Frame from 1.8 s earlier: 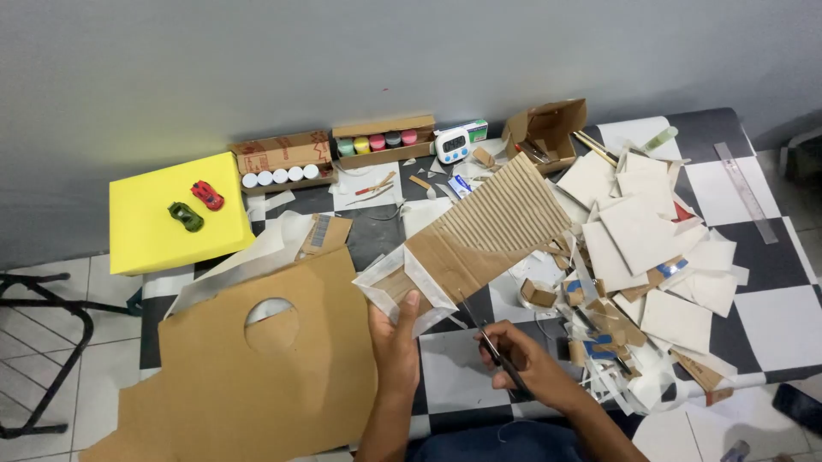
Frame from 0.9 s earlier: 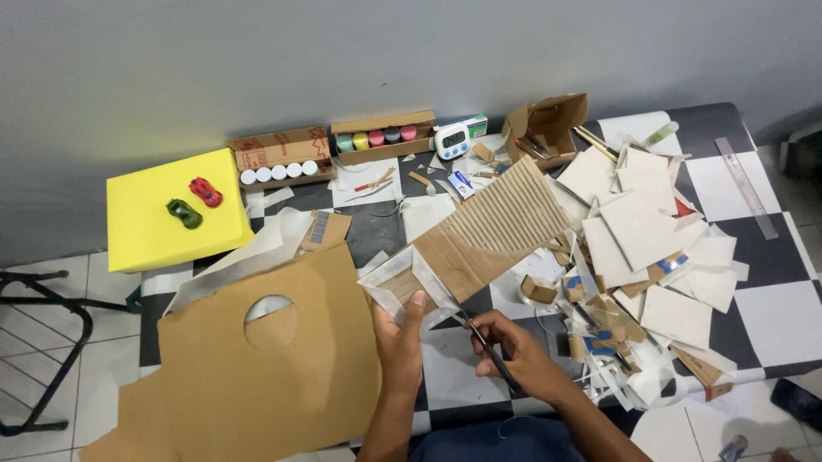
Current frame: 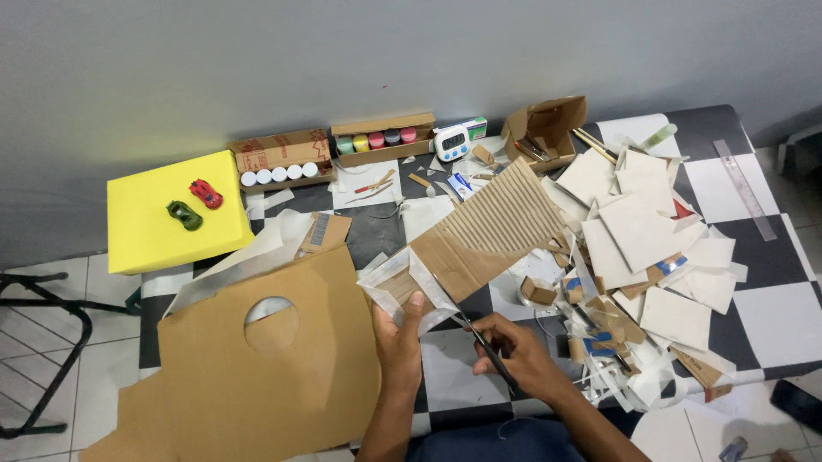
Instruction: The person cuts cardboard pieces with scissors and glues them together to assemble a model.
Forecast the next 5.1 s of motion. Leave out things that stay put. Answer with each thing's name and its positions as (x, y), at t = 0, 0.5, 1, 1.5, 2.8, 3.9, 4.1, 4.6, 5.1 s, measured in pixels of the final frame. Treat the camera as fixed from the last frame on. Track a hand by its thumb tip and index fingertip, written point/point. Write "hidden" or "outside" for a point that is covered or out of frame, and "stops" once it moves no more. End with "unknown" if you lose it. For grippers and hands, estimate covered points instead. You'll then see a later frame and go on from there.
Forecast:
black-handled scissors: (478, 338) (477, 338) (474, 332) (467, 334) (442, 355) (428, 325) (471, 309) (481, 302) (481, 302)
cardboard square wrapped in white paper: (406, 290) (408, 291) (409, 290) (410, 294) (399, 327) (369, 320) (381, 311) (432, 309) (458, 308)
corrugated cardboard strip: (488, 231) (490, 234) (492, 232) (494, 238) (457, 265) (433, 256) stops
plain brown cardboard square: hidden hidden hidden hidden hidden (393, 294) (408, 287) (408, 291) (409, 294)
left hand: (415, 301)/(395, 276) (417, 303)/(401, 282) (419, 305)/(404, 283) (418, 306)/(400, 284) (409, 335)/(401, 320) (376, 328)/(377, 308) (392, 319)/(383, 295) (442, 325)/(425, 293) (428, 322)/(414, 308)
right hand: (468, 370)/(468, 335) (465, 366)/(466, 334) (461, 365)/(466, 334) (452, 361)/(462, 336) (441, 364)/(448, 342) (451, 357)/(459, 316) (498, 350)/(511, 301) (472, 345)/(473, 307) (479, 321)/(481, 307)

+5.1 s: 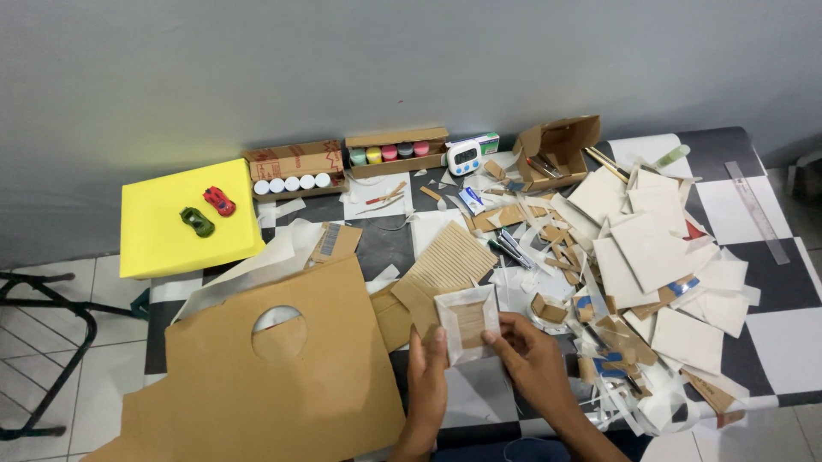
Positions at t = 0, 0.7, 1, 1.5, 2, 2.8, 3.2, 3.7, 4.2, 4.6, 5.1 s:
cardboard square wrapped in white paper: (469, 325) (614, 246) stops
plain brown cardboard square: (417, 308) (414, 337) (423, 324) (457, 334) (468, 353) (469, 352) (478, 357) (495, 376) (498, 381) (494, 391) (489, 390)
left hand: (437, 337)/(422, 322) (392, 343)/(432, 305) (408, 324)/(446, 284) (403, 347)/(435, 320) (464, 342)/(461, 334) (465, 348)/(458, 343) (472, 353)/(460, 346) (485, 340)/(482, 330) (479, 337)/(476, 338) (479, 339)/(478, 338) (475, 343)/(477, 337)
right hand: (488, 338)/(491, 323) (451, 395)/(450, 351) (453, 358)/(446, 336) (503, 331)/(494, 319) (504, 339)/(498, 327) (503, 339)/(502, 323) (507, 332)/(511, 320) (504, 343)/(500, 331) (501, 346)/(497, 334) (501, 340)/(499, 341) (494, 337)/(493, 341)

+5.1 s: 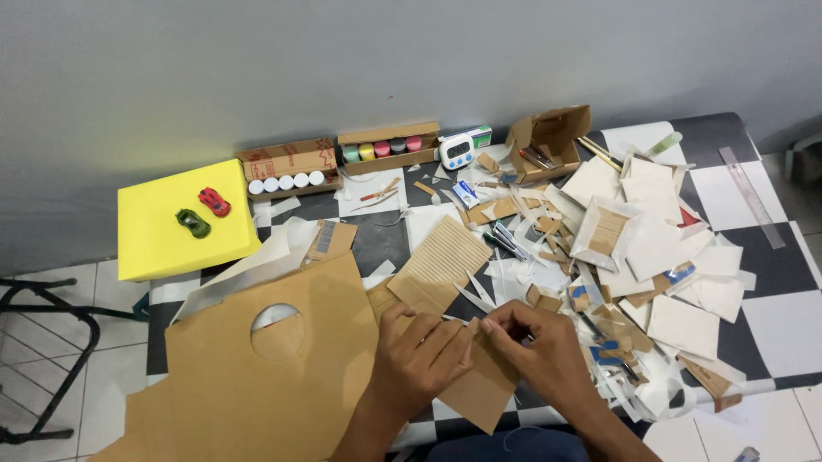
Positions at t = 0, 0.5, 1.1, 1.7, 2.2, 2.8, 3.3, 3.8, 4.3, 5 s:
plain brown cardboard square: (482, 381) (479, 368) (488, 380) (483, 328) (467, 308) (461, 307) (462, 299) (480, 291) (494, 284) (515, 274)
strip of clear tape with brown paper residue: hidden hidden hidden hidden hidden hidden hidden (471, 317) (455, 315) (415, 315)
left hand: (466, 336)/(468, 329) (469, 336)/(461, 329) (474, 340)/(482, 327) (468, 340)/(446, 335) (478, 320)/(474, 319) (469, 328)/(466, 329) (478, 334)/(476, 331) (458, 337)/(455, 336) (435, 336)/(438, 337) (393, 332)/(400, 333)
right hand: (487, 330)/(486, 333) (484, 327)/(481, 324) (486, 320)/(489, 331) (515, 306)/(513, 298) (492, 330)/(503, 314) (495, 324)/(495, 320) (488, 325)/(486, 317) (508, 308)/(504, 313) (525, 295)/(518, 301) (545, 284)/(536, 292)

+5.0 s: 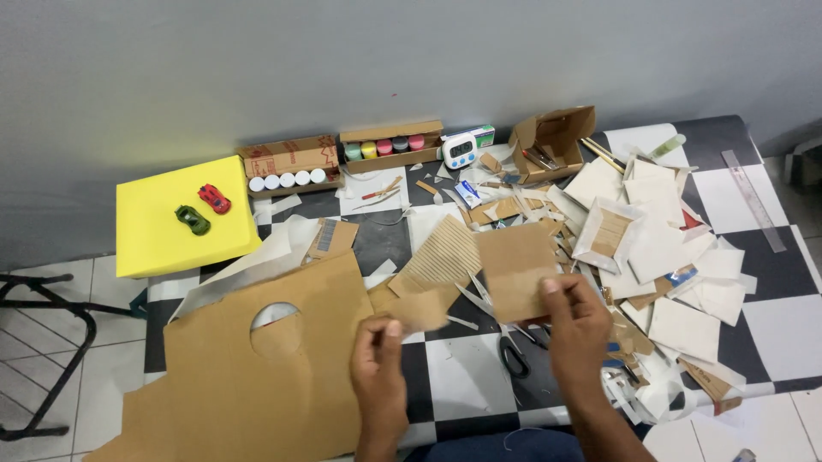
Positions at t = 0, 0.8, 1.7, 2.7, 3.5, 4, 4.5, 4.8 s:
black-handled scissors: (505, 330) (505, 330) (505, 330) (506, 322) (518, 322) (519, 341) (533, 346) (522, 351)
corrugated cardboard strip: (439, 263) (439, 263) (439, 263) (439, 263) (439, 263) (439, 263) (439, 263) (471, 259)
plain brown cardboard square: (519, 272) (546, 274) (465, 313) (405, 304) (407, 307) (417, 297) (458, 295) (469, 295)
strip of clear tape with brown paper residue: (417, 312) (311, 292) (319, 302) stops
left hand: (395, 329)/(402, 330) (340, 307)/(329, 297) (462, 336)/(460, 322) (382, 319)/(389, 311) (376, 319)/(389, 310) (405, 322)/(375, 291) (453, 302)/(443, 297) (463, 301)/(453, 283)
right hand: (549, 282)/(540, 290) (571, 289)/(564, 289) (491, 334)/(487, 319) (506, 329)/(503, 352) (510, 359)/(515, 335) (513, 370)/(531, 330) (528, 372)/(536, 345) (520, 374)/(525, 354)

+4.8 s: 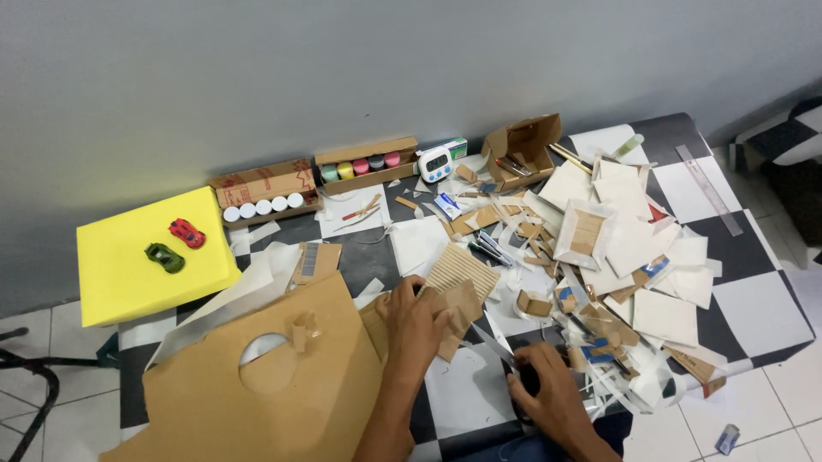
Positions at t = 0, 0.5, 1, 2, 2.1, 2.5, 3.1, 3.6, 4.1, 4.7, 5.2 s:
black-handled scissors: (511, 359) (499, 352) (495, 351) (484, 330) stops
corrugated cardboard strip: (457, 280) (325, 282) (320, 317) stops
plain brown cardboard square: (453, 308) (333, 310) (403, 309) (405, 311) (452, 336) (470, 357) (473, 352) (473, 361) (472, 364) (503, 410) (483, 347)
large white paper sheet: (240, 293) (240, 293) (240, 293) (240, 293) (240, 293) (233, 307) (237, 298) (227, 303) (139, 272) (370, 262) (380, 336)
left hand: (448, 314)/(437, 297) (329, 325)/(311, 322) (408, 323)/(396, 320) (401, 318)/(396, 311) (447, 343)/(445, 336) (279, 340)/(256, 286) (224, 301)/(232, 293) (143, 301)/(146, 285) outside/(11, 287) (229, 194)/(182, 151) (309, 313)/(267, 277)
right hand: (511, 380)/(513, 360) (501, 371)/(501, 352) (496, 370)/(495, 350) (472, 352)/(478, 315) (469, 351)/(476, 309) (487, 366)/(481, 347) (489, 362)/(484, 345) (490, 368)/(483, 358) (488, 371)/(483, 364) (518, 397)/(518, 396) (499, 343)/(504, 355)

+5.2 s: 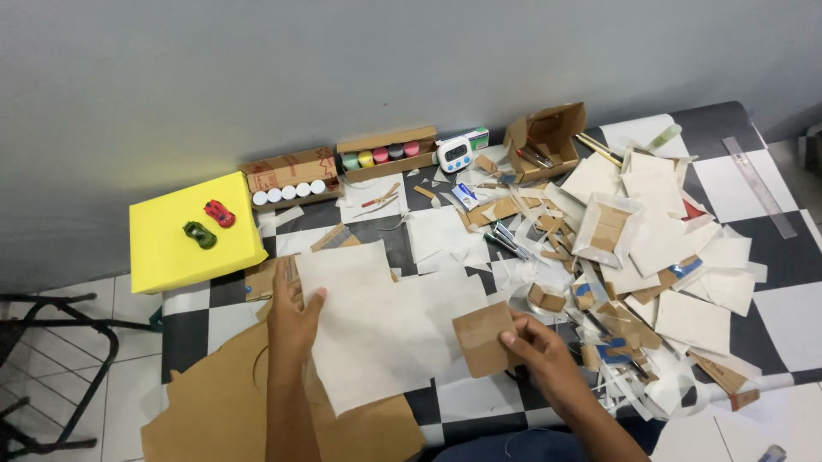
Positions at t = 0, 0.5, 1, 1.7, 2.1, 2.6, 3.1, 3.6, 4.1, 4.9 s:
plain brown cardboard square: (488, 339) (517, 366) (504, 344) (483, 353) (500, 345) (488, 358) (531, 324) (571, 207) (528, 251) (492, 394)
large white paper sheet: (385, 321) (341, 313) (341, 323) (335, 332) (342, 334) (363, 332) (419, 319) (453, 282) (460, 282) (430, 299)
left hand: (322, 295)/(285, 260) (265, 312)/(207, 290) (431, 343)/(418, 304) (416, 316)/(405, 274) (462, 306)/(463, 282) (475, 329)/(475, 325) (358, 322)/(317, 309) (378, 336)/(376, 328) (413, 367)/(403, 352) (358, 372)/(370, 346)
right hand: (505, 336)/(510, 349) (530, 355)/(530, 366) (525, 355)/(517, 322) (503, 364)/(500, 353) (524, 342)/(521, 332) (506, 351)/(502, 352) (555, 325)/(559, 314) (607, 200)/(624, 187) (561, 241)/(556, 224) (503, 357)/(483, 355)

